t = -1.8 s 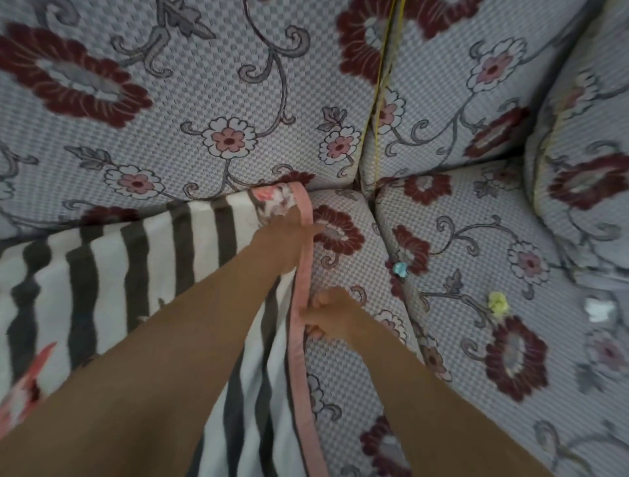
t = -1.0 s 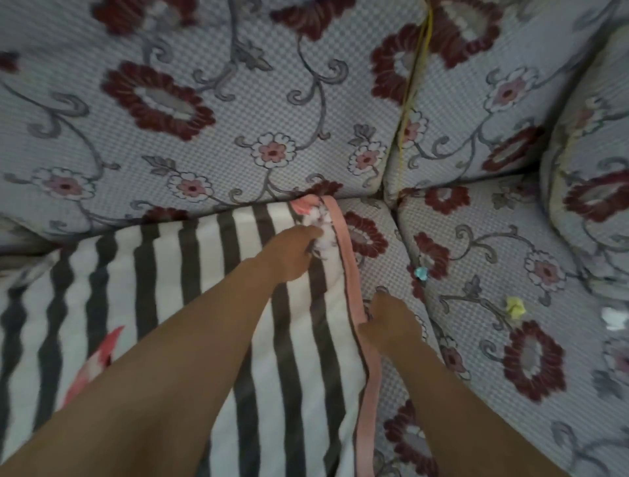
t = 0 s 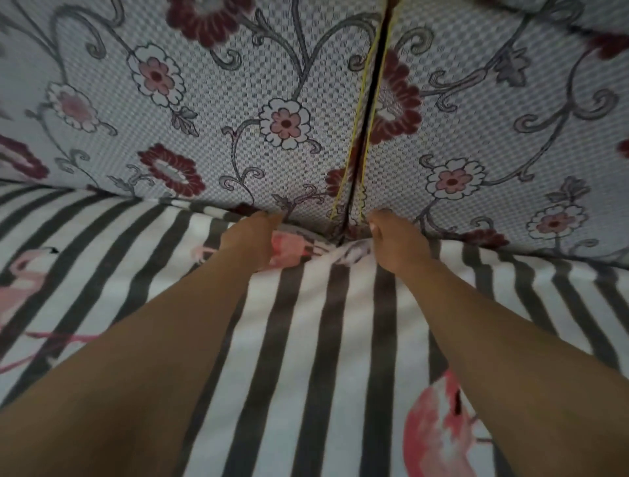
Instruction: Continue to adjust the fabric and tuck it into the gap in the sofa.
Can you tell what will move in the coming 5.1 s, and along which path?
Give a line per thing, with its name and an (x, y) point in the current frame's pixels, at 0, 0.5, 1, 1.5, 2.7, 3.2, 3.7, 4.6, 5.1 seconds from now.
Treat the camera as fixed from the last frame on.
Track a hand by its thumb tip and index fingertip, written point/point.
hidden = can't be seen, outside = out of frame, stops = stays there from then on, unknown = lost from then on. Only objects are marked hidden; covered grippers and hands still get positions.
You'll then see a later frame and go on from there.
striped flamingo blanket: (285, 344) (274, 325) (296, 304) (281, 309) (246, 299) (258, 296) (231, 304) (214, 300) (211, 304)
left hand: (271, 240)/(283, 209) (253, 209)/(256, 204) (287, 200)/(288, 197) (224, 214)/(232, 207) (191, 188)/(198, 191) (222, 188)/(223, 189) (194, 208)/(203, 200) (181, 213)/(181, 203) (202, 224)/(209, 210)
right hand: (375, 223)/(370, 222) (376, 260)/(366, 242) (396, 219)/(409, 227) (340, 225)/(335, 228) (305, 219)/(306, 216) (336, 217)/(349, 223) (301, 234)/(297, 220) (219, 248)/(233, 218) (221, 249)/(235, 220)

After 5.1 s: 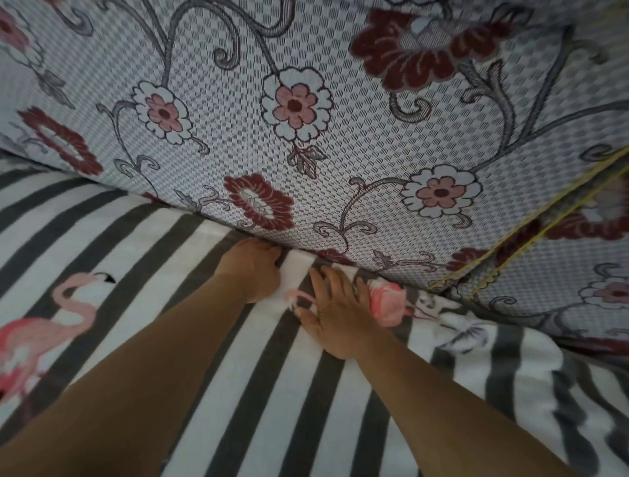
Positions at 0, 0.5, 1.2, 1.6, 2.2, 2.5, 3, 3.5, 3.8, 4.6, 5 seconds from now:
striped flamingo blanket: (275, 364) (278, 363) (281, 353) (261, 350) (312, 377) (397, 404) (473, 448) (456, 435) (456, 436) (406, 411) (415, 429)
left hand: (274, 264)/(279, 243) (285, 278)/(303, 254) (289, 283)/(295, 248) (234, 241)/(232, 227) (281, 280)/(298, 245) (407, 310)/(431, 284) (451, 326)/(455, 303) (462, 317)/(455, 293) (445, 317)/(434, 303) (394, 297)/(376, 278) (399, 314)/(390, 283)
right hand: (299, 304)/(313, 265) (299, 305)/(313, 265) (294, 301)/(314, 258) (292, 298)/(315, 257) (348, 299)/(345, 270) (533, 346)/(527, 317) (594, 419)/(606, 407) (600, 353)/(600, 343) (509, 361)/(502, 345) (446, 327)/(446, 303) (477, 341)/(463, 314)

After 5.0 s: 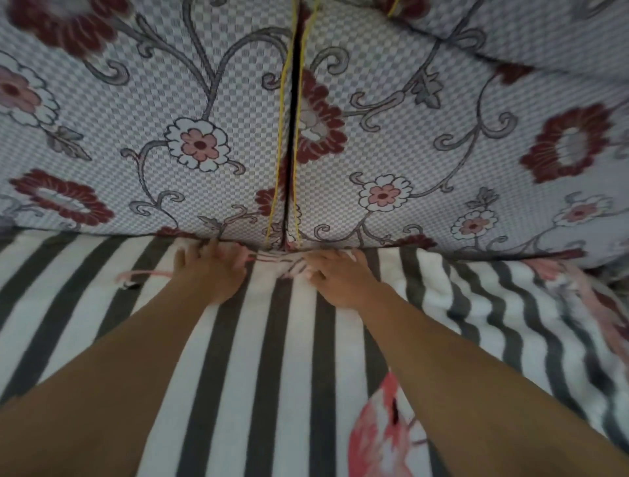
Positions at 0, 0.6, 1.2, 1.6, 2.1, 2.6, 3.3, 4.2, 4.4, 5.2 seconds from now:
striped flamingo blanket: (275, 359) (351, 350) (477, 350) (592, 386) (597, 389) (589, 377) (495, 301) (437, 325) (408, 323) (378, 360)
left hand: (245, 267)/(239, 244) (477, 321)/(484, 286) (557, 295)/(575, 245) outside (623, 244)/outside (603, 240)/(611, 241) (551, 259)/(559, 245) (492, 267)/(483, 254) (498, 273)/(479, 257) (398, 266)/(385, 255)
right hand: (309, 269)/(304, 251) (554, 311)/(548, 288) (598, 330)/(593, 312) outside/(623, 332) outside outside (624, 314)/(628, 303) (582, 280)/(583, 266) (546, 283)/(539, 266) (430, 282)/(418, 262)

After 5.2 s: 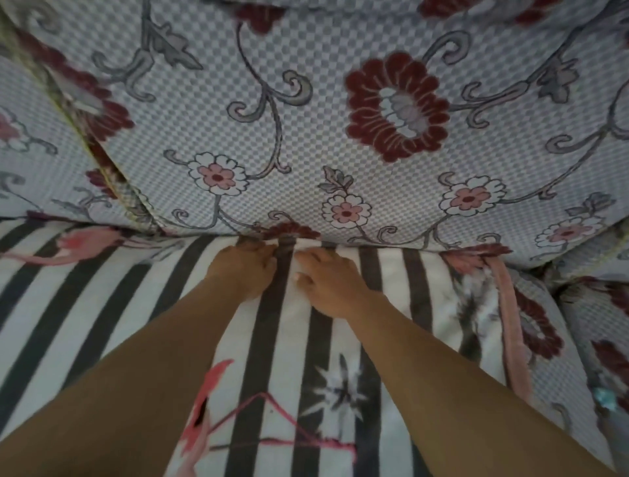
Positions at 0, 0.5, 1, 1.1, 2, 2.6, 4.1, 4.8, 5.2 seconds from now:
striped flamingo blanket: (226, 354) (218, 348) (227, 340) (226, 346) (229, 397) (236, 421) (258, 322) (254, 333) (248, 431)
left hand: (272, 255)/(272, 244) (242, 250)/(243, 233) (229, 249)/(229, 233) (228, 258)/(227, 236) outside outside (458, 387)/(473, 303) (460, 379)/(470, 308) outside
right hand: (297, 273)/(297, 252) (289, 255)/(296, 238) (259, 255)/(261, 236) (265, 268)/(264, 243) outside outside (505, 274)/(504, 270) (521, 334)/(519, 302) outside

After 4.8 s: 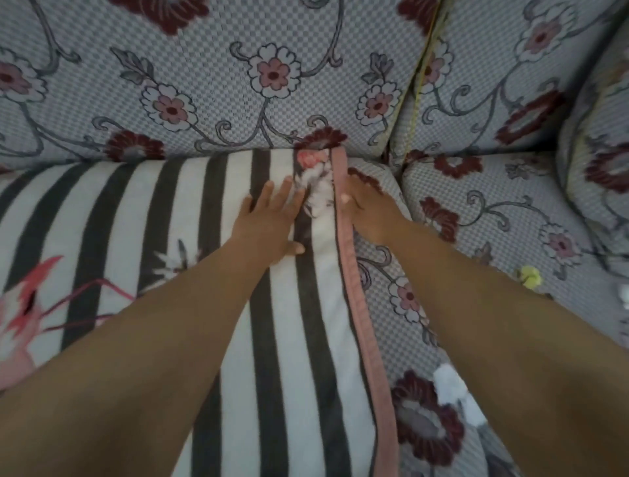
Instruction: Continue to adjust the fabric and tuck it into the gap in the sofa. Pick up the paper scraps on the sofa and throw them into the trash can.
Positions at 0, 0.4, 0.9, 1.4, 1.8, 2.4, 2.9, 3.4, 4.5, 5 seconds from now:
striped flamingo blanket: (147, 275) (121, 386) (118, 434) (118, 467) outside (130, 313) stops
white paper scrap: (448, 384) (448, 384) (448, 384) (448, 384) (448, 384) (448, 384) (448, 384) (448, 384) (448, 384) (450, 340)
white paper scrap: (474, 410) (474, 410) (474, 410) (474, 410) (474, 410) (474, 410) (474, 410) (474, 410) (474, 410) (512, 329)
left hand: (302, 246)/(300, 183) (381, 453)/(360, 418) outside outside outside outside outside outside (461, 414)/(471, 378) (434, 346)/(446, 329)
right hand: (345, 197)/(349, 176) (386, 327)/(374, 293) outside outside outside outside outside outside (518, 437)/(497, 407) (538, 347)/(518, 324)

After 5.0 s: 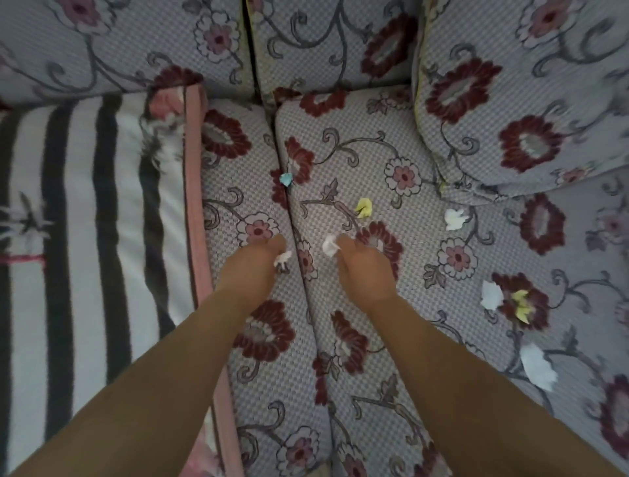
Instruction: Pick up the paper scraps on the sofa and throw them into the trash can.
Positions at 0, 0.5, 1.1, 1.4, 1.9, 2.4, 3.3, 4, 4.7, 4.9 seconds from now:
white paper scrap: (283, 258) (300, 197) (341, 187) (417, 212) hidden hidden hidden hidden hidden hidden
white paper scrap: (330, 245) (341, 207) (403, 241) (495, 267) hidden hidden hidden hidden hidden hidden
folded yellow paper scrap: (522, 306) (522, 306) (522, 306) (522, 306) (522, 306) (520, 292) (484, 307) hidden hidden hidden
large white paper scrap: (538, 366) (538, 366) (538, 366) (538, 366) (538, 366) (538, 366) (516, 350) hidden hidden hidden
left hand: (262, 262)/(279, 248) (290, 195)/(300, 183) (344, 192)/(327, 202) (421, 216)/(424, 209) (458, 223)/(473, 207) (490, 250)/(485, 249) (495, 311)/(504, 298) (421, 217)/(392, 222) outside outside
right hand: (347, 257)/(339, 241) (359, 216)/(350, 191) (412, 240)/(393, 232) (500, 270)/(495, 265) (471, 296)/(480, 274) (534, 334)/(517, 302) (525, 368)/(516, 342) (449, 225)/(456, 264) outside outside

